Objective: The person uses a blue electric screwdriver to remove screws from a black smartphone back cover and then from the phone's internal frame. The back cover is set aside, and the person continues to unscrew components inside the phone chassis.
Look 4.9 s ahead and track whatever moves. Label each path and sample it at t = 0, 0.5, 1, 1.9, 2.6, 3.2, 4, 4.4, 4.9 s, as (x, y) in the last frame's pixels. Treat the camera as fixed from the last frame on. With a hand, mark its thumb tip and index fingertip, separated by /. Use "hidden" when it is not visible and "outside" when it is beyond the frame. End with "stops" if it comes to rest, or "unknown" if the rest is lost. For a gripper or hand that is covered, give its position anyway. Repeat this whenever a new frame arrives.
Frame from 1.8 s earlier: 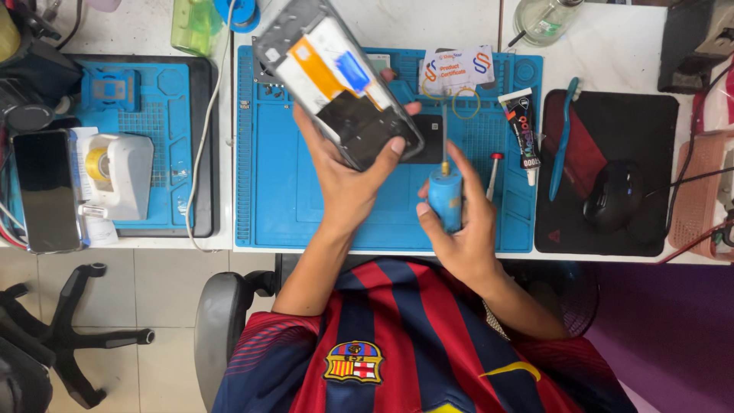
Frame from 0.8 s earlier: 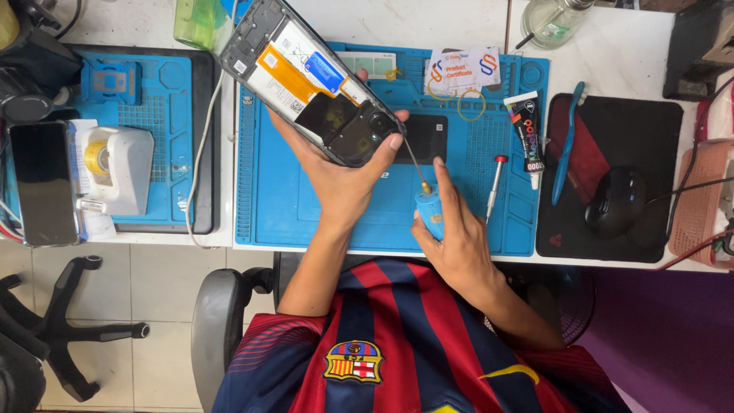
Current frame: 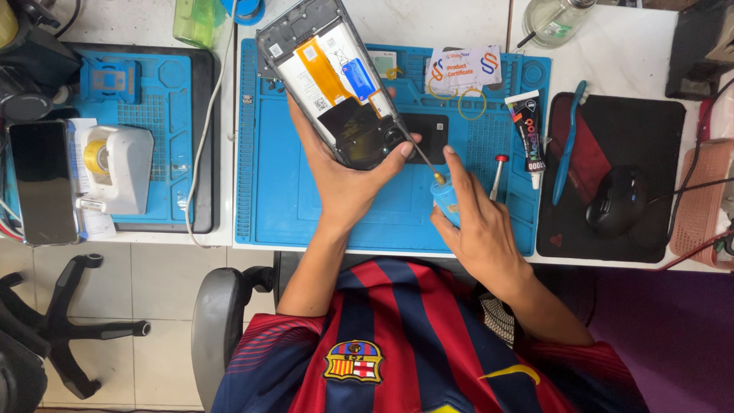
opened smartphone chassis: (333, 84) (330, 84) (334, 86) (349, 105) (353, 109) (360, 114) stops
blue electric screwdriver: (448, 200) (447, 210) (447, 209) (442, 202) (440, 201) (442, 199) (445, 213) stops
left hand: (409, 144)/(308, 74) (406, 142)/(310, 75) (409, 142)/(320, 78) (381, 115)/(357, 94) (389, 122)/(359, 102) (398, 131)/(365, 103) (396, 130)/(364, 105) stops
right hand: (435, 207)/(450, 148) (433, 219)/(449, 161) (433, 216)/(450, 161) (430, 210)/(445, 149) (425, 213)/(445, 148) (428, 207)/(447, 146) (431, 221)/(450, 163) stops

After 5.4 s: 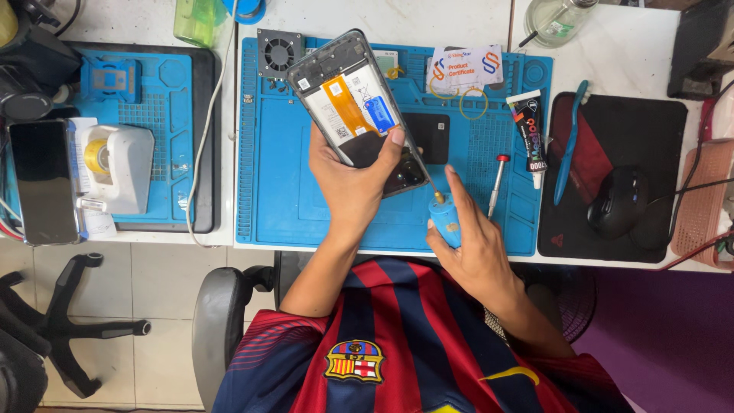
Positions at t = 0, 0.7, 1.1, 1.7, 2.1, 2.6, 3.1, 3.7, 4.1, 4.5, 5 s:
opened smartphone chassis: (357, 112) (364, 118) (369, 123) (381, 129) (377, 127) (369, 127) (354, 129) (346, 130) (346, 132) (354, 138) (354, 142)
blue electric screwdriver: (446, 219) (449, 202) (447, 200) (456, 194) (450, 196) (443, 197) (432, 201) (425, 208) (427, 209) (429, 203) (429, 197)
left hand: (397, 132)/(362, 106) (400, 126)/(388, 111) (403, 130)/(384, 110) (415, 132)/(394, 112) (408, 130)/(388, 111) (401, 129)/(379, 112) (387, 123)/(374, 113) (377, 119)/(371, 104) (379, 123)/(372, 108) (386, 132)/(381, 115) (388, 133)/(383, 121)
right hand: (430, 226)/(451, 169) (435, 208)/(452, 149) (433, 209)/(453, 148) (442, 202)/(463, 142) (435, 204)/(453, 146) (428, 203)/(447, 148) (406, 211)/(430, 155) (409, 217)/(430, 159) (410, 217)/(428, 160) (412, 212)/(430, 154) (415, 205)/(437, 149)

